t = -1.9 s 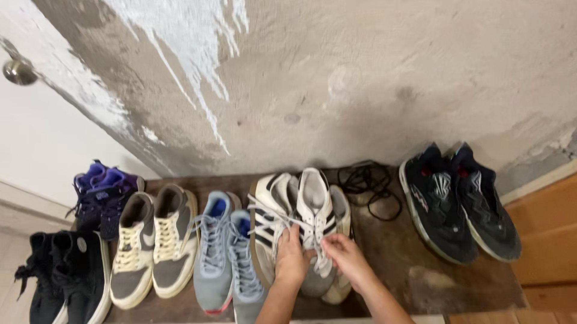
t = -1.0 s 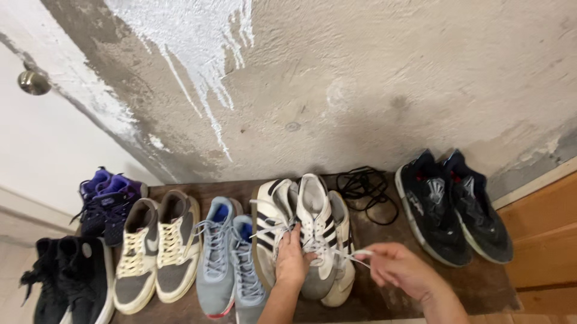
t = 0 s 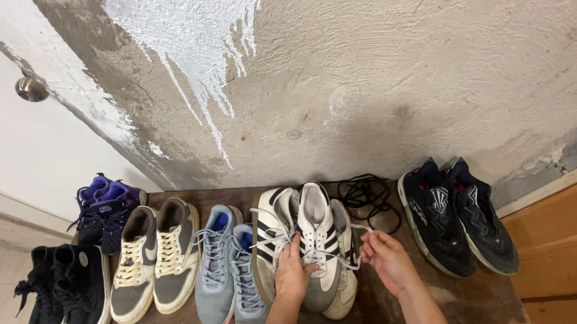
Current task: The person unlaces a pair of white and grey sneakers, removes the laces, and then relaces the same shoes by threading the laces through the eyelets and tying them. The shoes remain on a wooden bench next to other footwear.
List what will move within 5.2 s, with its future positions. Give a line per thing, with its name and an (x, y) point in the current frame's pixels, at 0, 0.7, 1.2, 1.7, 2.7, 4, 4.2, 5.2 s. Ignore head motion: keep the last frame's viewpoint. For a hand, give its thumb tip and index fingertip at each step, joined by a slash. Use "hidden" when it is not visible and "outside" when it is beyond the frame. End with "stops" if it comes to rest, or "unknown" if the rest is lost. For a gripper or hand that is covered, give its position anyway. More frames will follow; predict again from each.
white sneaker with black stripes and grey toe: (318, 245) (318, 250) (316, 242) (314, 242) (312, 242) (316, 241) (324, 249) (313, 228)
white shoelace: (338, 254) (341, 256) (319, 251) (317, 248) (316, 249) (314, 244) (318, 256) (316, 243)
left hand: (317, 269)/(296, 233) (325, 213)/(322, 185) (312, 256)/(315, 260) (309, 251)/(311, 259) (321, 294)/(332, 286) (319, 266)/(316, 257) (321, 278)/(308, 254) (310, 243)/(305, 238)
right hand: (371, 233)/(362, 237) (314, 262)/(319, 256) (323, 252)/(321, 254) (328, 249)/(325, 244) (314, 259)/(317, 252) (326, 264)/(323, 262) (325, 280)/(335, 277) (324, 236)/(328, 237)

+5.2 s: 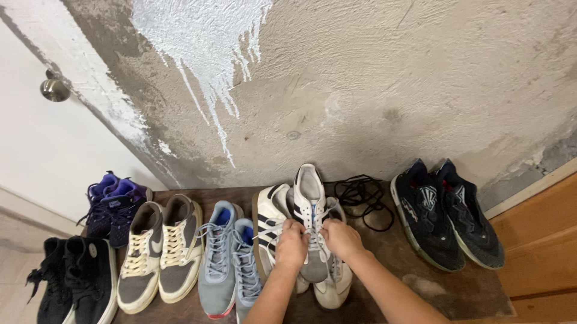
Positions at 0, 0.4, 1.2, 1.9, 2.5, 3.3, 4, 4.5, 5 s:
white sneaker with black stripes and grey toe: (311, 222) (310, 220) (313, 221) (310, 224) (329, 238) (305, 229) stops
white shoelace: (314, 236) (337, 231) (317, 235) (313, 236) (343, 250) (315, 238) (318, 236) (316, 238) (311, 242)
left hand: (307, 235)/(303, 231) (300, 229)/(298, 226) (303, 235)/(307, 234) (306, 240)/(307, 237) (330, 257)/(321, 269) (270, 215)/(275, 216) (308, 235)/(304, 236) (237, 214)/(225, 210) (275, 221)/(274, 221)
right hand: (321, 229)/(325, 230) (415, 216)/(414, 219) (330, 225)/(326, 224) (320, 241)/(318, 239) (347, 238)/(348, 244) (362, 225)/(359, 234) (323, 226)/(321, 232) (387, 226)/(386, 212) (349, 239)/(346, 239)

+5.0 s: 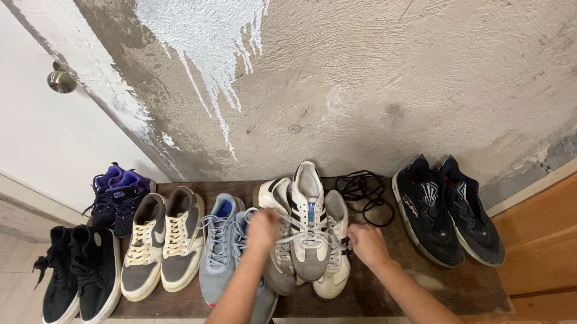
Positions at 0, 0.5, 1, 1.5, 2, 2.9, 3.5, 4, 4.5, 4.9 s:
white sneaker with black stripes and grey toe: (308, 221) (308, 223) (309, 222) (309, 222) (307, 217) (310, 225) (325, 225) stops
white shoelace: (311, 237) (310, 239) (317, 241) (312, 235) (310, 226) (315, 234) (341, 239) (342, 231) (336, 237) (335, 236)
left hand: (276, 216)/(275, 215) (280, 203)/(281, 198) (299, 243)/(306, 235) (291, 228)/(290, 221) (298, 245)/(301, 239) (307, 246)/(308, 241) (330, 251)/(332, 239) (295, 238)/(297, 235) (325, 263)/(319, 259) (328, 250)/(322, 246)
right hand: (349, 234)/(346, 234) (321, 235)/(324, 235) (352, 235)/(354, 230) (329, 211)/(328, 210) (317, 239)/(311, 235) (319, 252)/(321, 250) (347, 235)/(348, 226) (366, 219)/(363, 219) (365, 221)/(362, 216) (344, 230)/(343, 229)

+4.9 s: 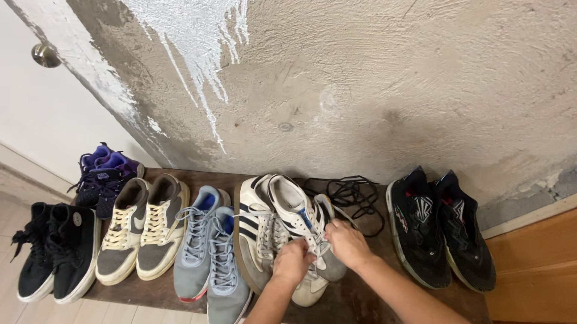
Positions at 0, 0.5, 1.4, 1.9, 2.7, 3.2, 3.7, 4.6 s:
white shoelace: (320, 243) (325, 239) (322, 245) (333, 244) (325, 242) (356, 235) (340, 245) (342, 218)
left hand: (312, 257)/(306, 251) (286, 240)/(283, 229) (313, 253)/(308, 244) (278, 235)/(275, 233) (313, 254)/(314, 225) (283, 206)/(282, 187) (325, 268)/(318, 232) (339, 252)/(332, 218)
right hand: (330, 237)/(329, 236) (352, 224)/(350, 218) (325, 241)/(327, 236) (377, 213)/(379, 213) (324, 218)/(326, 217) (325, 256)/(321, 252) (363, 209)/(352, 211) (329, 226)/(325, 226)

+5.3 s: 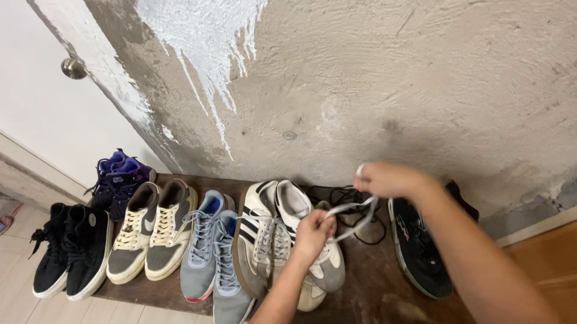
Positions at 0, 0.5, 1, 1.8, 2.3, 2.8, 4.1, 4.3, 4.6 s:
white sneaker with black stripes and grey toe: (308, 233) (307, 235) (363, 259) (387, 271) stops
white shoelace: (353, 214) (348, 202) stops
white sneaker with black stripes and grey toe: (257, 238) (257, 238) (257, 238) (257, 238) (257, 238) (287, 242) (282, 248) stops
white shoelace: (263, 238) (263, 238) (263, 238) (263, 238) (263, 238) (287, 240) (265, 241) (256, 249) (260, 252)
left hand: (333, 218)/(332, 216) (297, 232)/(291, 214) (355, 273)/(358, 265) (301, 253)/(299, 239) (286, 252)/(286, 229) (288, 224)/(285, 215) (208, 201)/(204, 195) (267, 226)/(279, 217) (272, 233)/(280, 231)
right hand: (356, 186)/(358, 187) (338, 231)/(347, 222) (367, 292)/(380, 266) (317, 233)/(318, 218) (316, 231)/(315, 227) (333, 240)/(331, 230) (356, 226)/(363, 210) (295, 238)/(291, 223) (296, 240)/(293, 229)

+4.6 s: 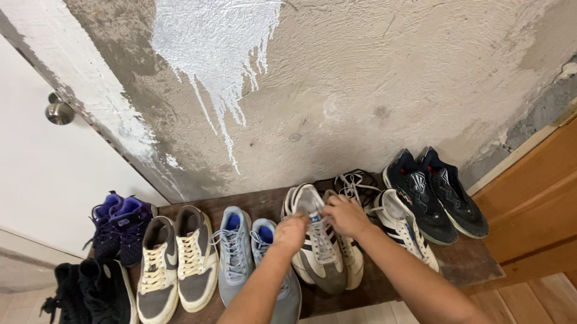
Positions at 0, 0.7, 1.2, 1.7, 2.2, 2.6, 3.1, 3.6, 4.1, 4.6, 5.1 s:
white shoelace: (320, 234) (325, 234) (326, 232) (323, 216) (322, 219) (319, 233) (321, 233) (313, 240) (305, 233) (312, 230) (303, 226)
left hand: (302, 228)/(308, 225) (317, 226)/(315, 221) (322, 231)/(314, 222) (304, 224)/(300, 220) (228, 185)/(231, 184) (282, 211)/(262, 192) (327, 230)/(325, 204) (306, 234)/(306, 231) (286, 229)/(287, 234) (290, 199)/(291, 197) (321, 247)/(319, 245)
right hand: (329, 225)/(323, 217) (318, 213)/(316, 212) (318, 206)/(316, 210) (328, 199)/(327, 207) (360, 156)/(360, 159) (311, 228)/(312, 223) (321, 216)/(318, 216) (315, 242)/(310, 227) (323, 239)/(320, 222) (319, 236)/(317, 218) (319, 230)/(320, 230)

